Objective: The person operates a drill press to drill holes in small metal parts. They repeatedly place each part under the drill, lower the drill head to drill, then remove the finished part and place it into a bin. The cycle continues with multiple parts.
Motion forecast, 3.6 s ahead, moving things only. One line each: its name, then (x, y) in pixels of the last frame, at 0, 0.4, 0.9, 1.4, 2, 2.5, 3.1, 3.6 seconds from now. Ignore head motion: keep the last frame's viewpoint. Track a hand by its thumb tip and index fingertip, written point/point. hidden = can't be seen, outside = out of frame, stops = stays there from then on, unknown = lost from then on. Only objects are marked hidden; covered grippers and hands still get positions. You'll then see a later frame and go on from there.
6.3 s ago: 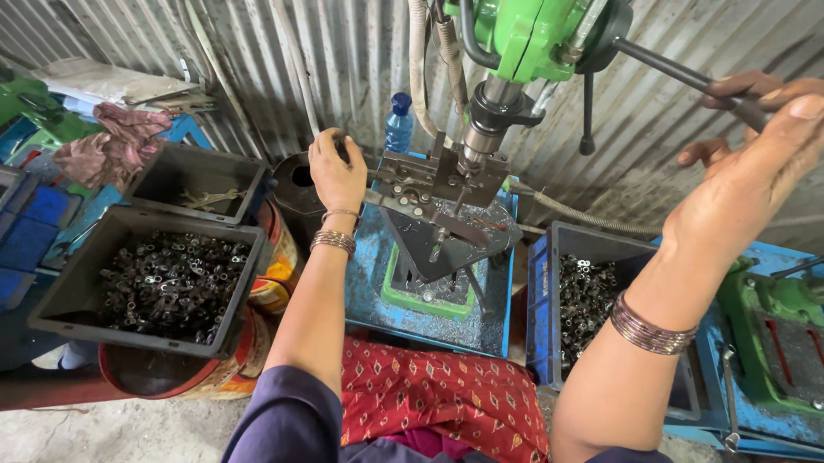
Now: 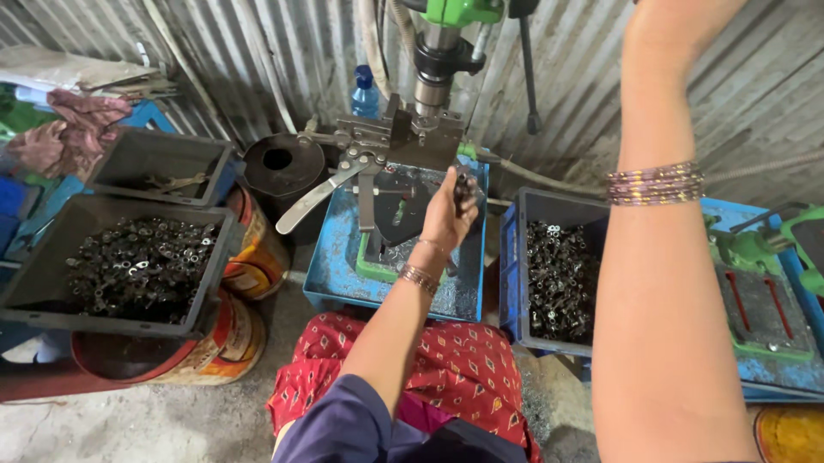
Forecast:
drill press feed handle with black spokes: (525, 51) (530, 34) outside outside outside outside outside outside
steel toggle clamp lever: (313, 201) (313, 201) (313, 201) (331, 160) (330, 160) (328, 159) stops
small dark metal part: (462, 188) (432, 151) (422, 137) stops
left hand: (454, 163)/(467, 178) (414, 140)/(418, 136) (442, 178)/(438, 165) (349, 151)/(327, 122) (344, 149)/(330, 129) (343, 147)/(329, 128) stops

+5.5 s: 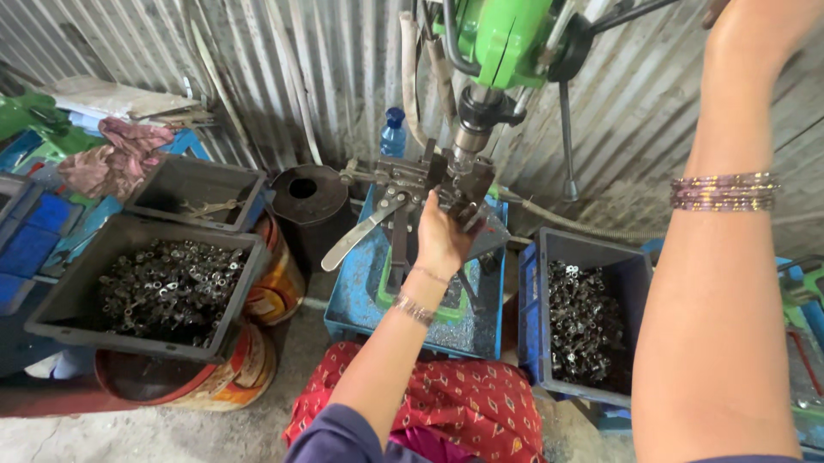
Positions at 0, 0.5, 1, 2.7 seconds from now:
steel toggle clamp lever: (354, 238) (354, 238) (350, 220) (416, 238)
small dark metal part: (453, 198) (298, 195) hidden hidden
left hand: (430, 186)/(457, 181) (283, 209)/(286, 184) (364, 194)/(340, 178) (683, 67)/(641, 98)

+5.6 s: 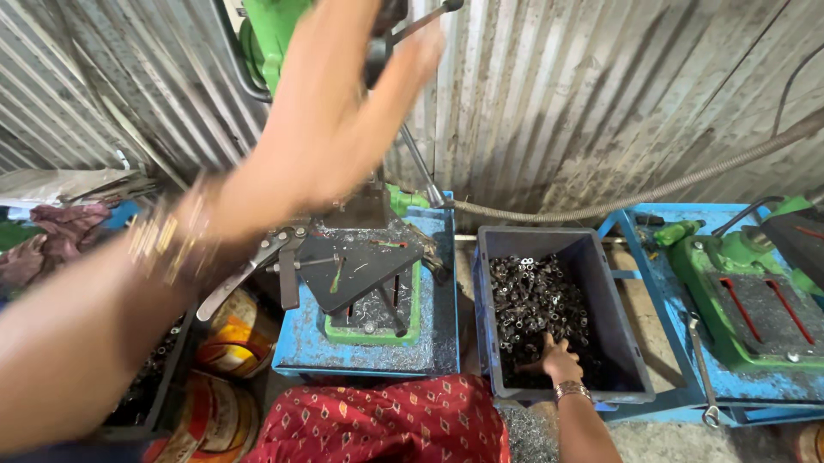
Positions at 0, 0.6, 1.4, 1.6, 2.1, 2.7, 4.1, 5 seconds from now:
steel toggle clamp lever: (232, 286) (253, 260) (245, 262) (244, 266) (250, 262) (245, 265) (245, 270) (241, 271)
handful of small metal parts: hidden hidden (539, 350) (536, 351) (527, 352) (447, 255) (345, 248) (345, 248)
left hand: (402, 101)/(395, 33) (231, 255)/(208, 241) (235, 248)/(231, 265) (235, 249)/(231, 267) (236, 250)/(232, 267) (239, 250)/(235, 267) (220, 280)/(228, 296) (216, 277)/(222, 289)
right hand: (510, 374)/(545, 327) (509, 378)/(534, 330) (512, 371)/(527, 326) (511, 371)/(522, 330) (503, 357)/(512, 333) (425, 263)/(443, 244) (505, 336)/(533, 304) (503, 351)/(532, 316)

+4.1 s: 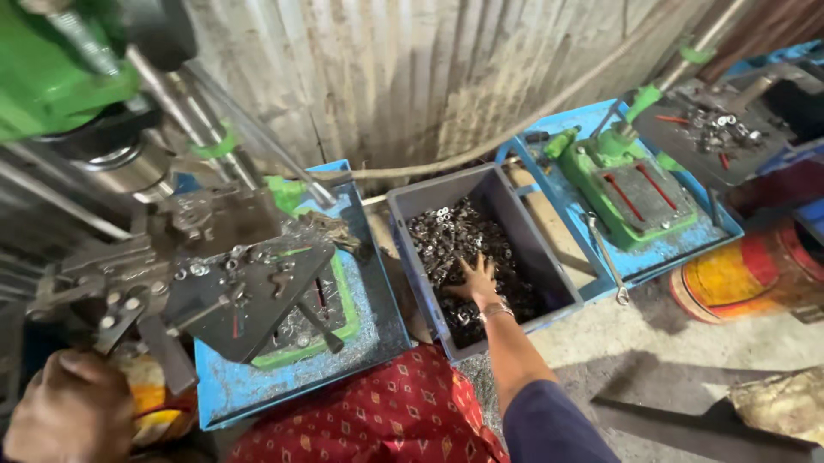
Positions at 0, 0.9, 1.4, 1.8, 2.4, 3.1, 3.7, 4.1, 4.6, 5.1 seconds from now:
steel toggle clamp lever: (103, 345) (97, 348) (92, 349) (87, 353) (89, 353) (88, 353) (105, 343) (106, 336) (106, 337) (103, 347)
handful of small metal parts: hidden hidden hidden hidden (470, 277) (464, 287) (459, 281) (314, 221) (255, 251) (256, 257)
left hand: (67, 375)/(91, 387) (58, 373)/(78, 382) (57, 370)/(78, 381) (58, 373)/(76, 389) (56, 372)/(76, 386) (60, 370)/(77, 383) (67, 344)/(80, 359) (75, 336)/(84, 353) (79, 337)/(84, 353) (70, 350)/(83, 367)
right hand: (443, 293)/(459, 252) (444, 306)/(462, 263) (445, 305)/(460, 263) (448, 303)/(459, 270) (449, 302)/(456, 269) (451, 297)/(454, 273) (448, 252)/(446, 257) (278, 234)/(300, 216) (214, 315)/(209, 276) (423, 272)/(427, 251)

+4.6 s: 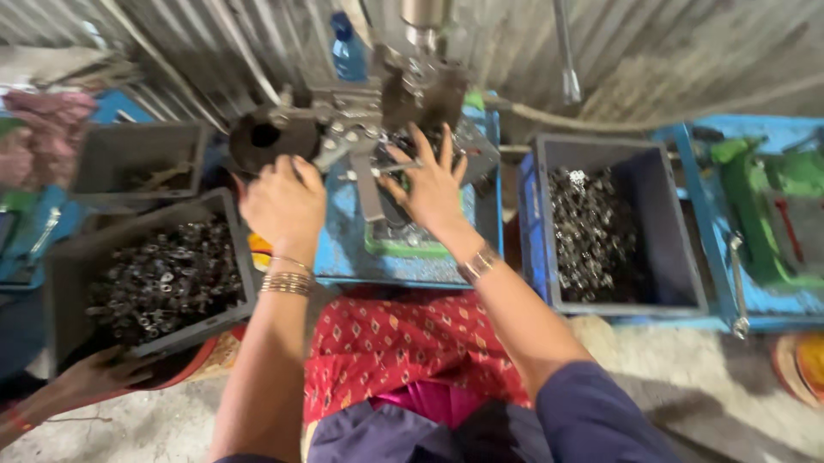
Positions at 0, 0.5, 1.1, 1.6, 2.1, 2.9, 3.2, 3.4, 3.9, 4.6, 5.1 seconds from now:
handful of small metal parts: hidden hidden hidden hidden hidden (566, 274) (567, 278) (566, 280) (568, 282) (609, 246) (438, 133)
left hand: (296, 158)/(290, 174) (288, 165)/(287, 184) (284, 168)/(283, 187) (283, 170)/(283, 185) (280, 171)/(282, 185) (281, 169)/(281, 183) (279, 170)/(281, 182) (279, 170)/(281, 183) (282, 165)/(282, 182) (297, 157)/(292, 172) (311, 175)/(298, 165)
right hand: (382, 185)/(390, 149) (559, 221)/(571, 203) (547, 292)/(580, 256) (548, 291)/(568, 248) (545, 290)/(566, 252) (552, 299)/(549, 261) (550, 295)/(551, 267) (551, 299)/(549, 271) (550, 299)/(550, 275) (593, 231)/(611, 228) (416, 165)/(432, 141)

